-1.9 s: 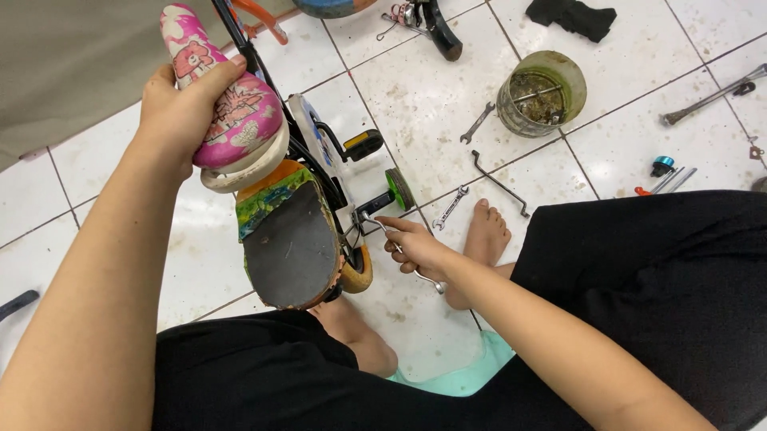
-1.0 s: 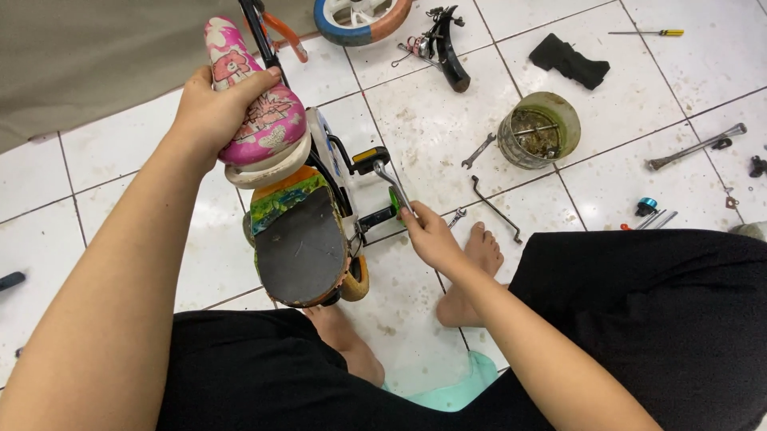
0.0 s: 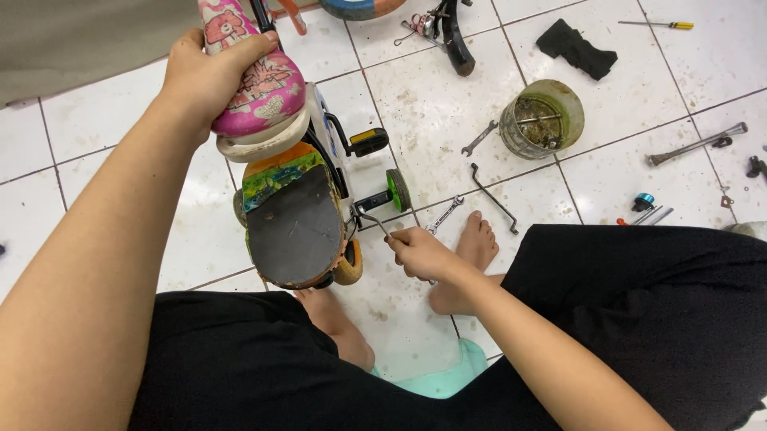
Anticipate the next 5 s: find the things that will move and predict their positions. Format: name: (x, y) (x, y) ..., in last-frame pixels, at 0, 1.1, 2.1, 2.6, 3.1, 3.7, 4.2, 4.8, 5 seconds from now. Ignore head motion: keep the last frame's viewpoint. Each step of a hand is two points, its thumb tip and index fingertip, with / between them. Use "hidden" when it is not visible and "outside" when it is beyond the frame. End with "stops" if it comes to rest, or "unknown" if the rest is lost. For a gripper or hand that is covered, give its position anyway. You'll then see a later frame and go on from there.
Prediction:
silver offset ring wrench: (394, 242) (407, 233) (386, 242) (404, 228) (406, 224) (380, 233) (410, 247) (397, 208) (378, 214)
right hand: (391, 242)/(387, 256) (407, 238)/(398, 247) (388, 257)/(389, 242) (405, 241)/(397, 234) (410, 226)/(403, 235) (388, 261)/(390, 252) (410, 248)/(409, 252) (405, 215)/(406, 227) (390, 241)/(391, 240)

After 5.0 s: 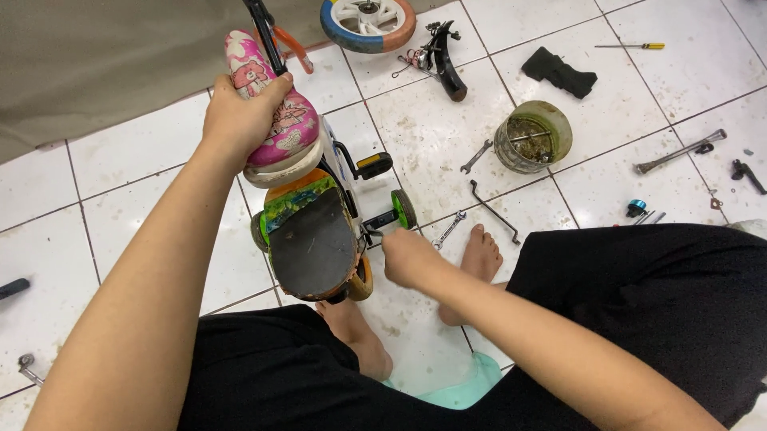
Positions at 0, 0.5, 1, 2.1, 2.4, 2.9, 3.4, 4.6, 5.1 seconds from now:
silver offset ring wrench: (386, 237) (399, 262) (412, 258) (398, 260) (403, 268) (409, 285) (379, 307) (373, 309) (441, 218)
right hand: (398, 262)/(399, 262) (403, 280)/(404, 269) (417, 260)/(416, 265) (402, 273)/(409, 277) (408, 285)/(407, 280) (414, 282)/(415, 279) (369, 231)/(372, 240) (392, 324)/(395, 328) (456, 217)/(453, 217)

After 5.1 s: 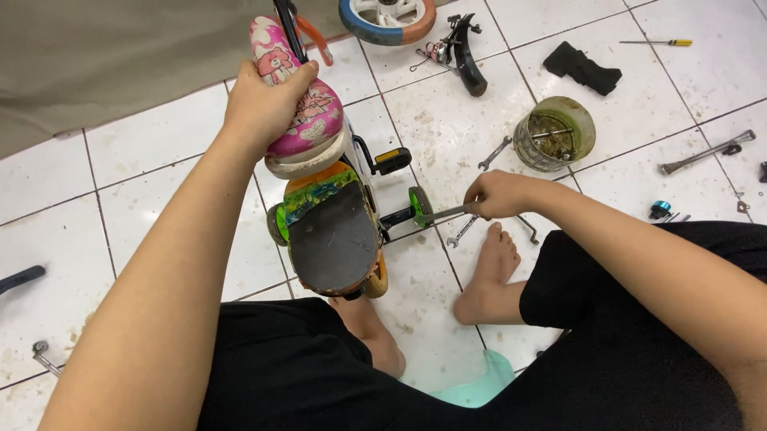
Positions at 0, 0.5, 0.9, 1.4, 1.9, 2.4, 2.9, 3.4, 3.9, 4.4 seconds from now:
silver offset ring wrench: (461, 211) (429, 197) (416, 194) (389, 182) (429, 177) (434, 195) (411, 186) (409, 210) (415, 262) (414, 259)
left hand: (308, 66)/(274, 72) (305, 62)/(271, 72) (305, 64)/(271, 73) (307, 66)/(273, 77) (304, 66)/(270, 75) (320, 70)/(275, 79) (330, 73)/(279, 82) (328, 74)/(278, 83) (315, 70)/(275, 80) (327, 70)/(276, 78)
right hand: (474, 211)/(471, 211) (444, 192)/(433, 199) (426, 183)/(425, 194) (378, 152)/(386, 180) (455, 171)/(443, 179) (436, 191)/(433, 191) (410, 170)/(409, 183) (399, 214)/(395, 221) (432, 298)/(421, 288) (432, 296)/(418, 277)

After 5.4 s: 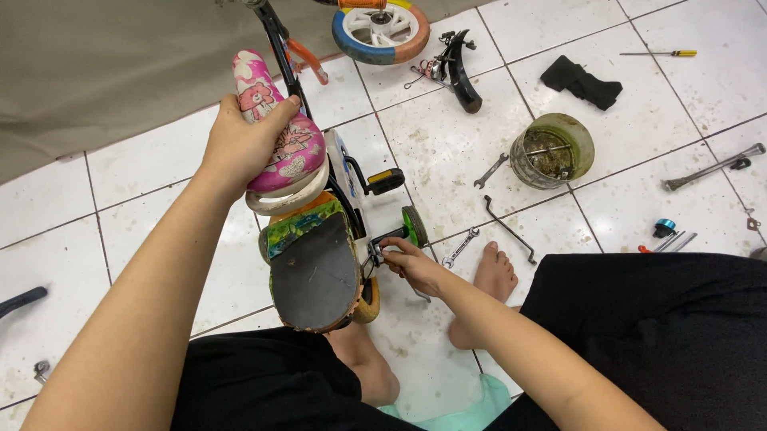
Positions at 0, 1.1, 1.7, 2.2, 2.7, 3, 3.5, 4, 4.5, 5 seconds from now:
silver offset ring wrench: (403, 274) (405, 296) (408, 289) (405, 294) (394, 282) (405, 288) (401, 304) (394, 282) (392, 319) (392, 319)
right hand: (382, 252)/(378, 244) (377, 254)/(373, 252) (386, 250)/(382, 245) (378, 256)/(378, 252) (384, 257)/(376, 248) (399, 250)/(383, 260) (384, 255)/(381, 259) (394, 256)/(382, 263) (374, 249)/(377, 255) (374, 255)/(374, 253)

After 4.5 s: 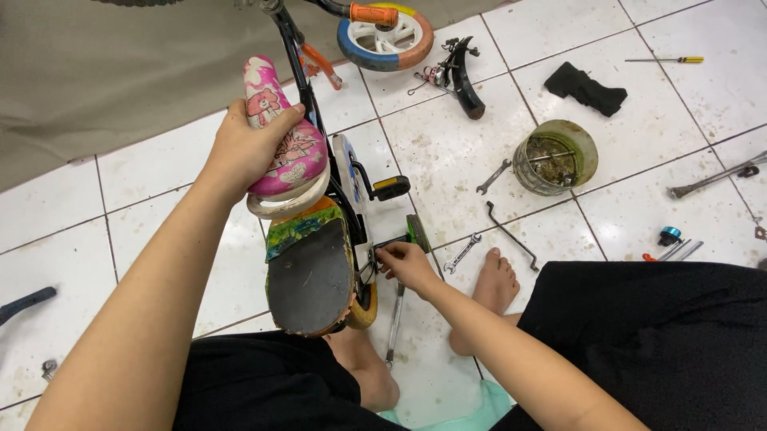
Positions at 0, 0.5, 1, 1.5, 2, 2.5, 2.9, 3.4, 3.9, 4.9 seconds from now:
left hand: (317, 112)/(275, 118) (316, 116)/(274, 119) (318, 115)/(275, 118) (290, 107)/(266, 114) stops
right hand: (378, 252)/(381, 258) (378, 258)/(378, 256) (377, 253)/(381, 272) (379, 262)/(377, 256) (376, 251)/(382, 268) stops

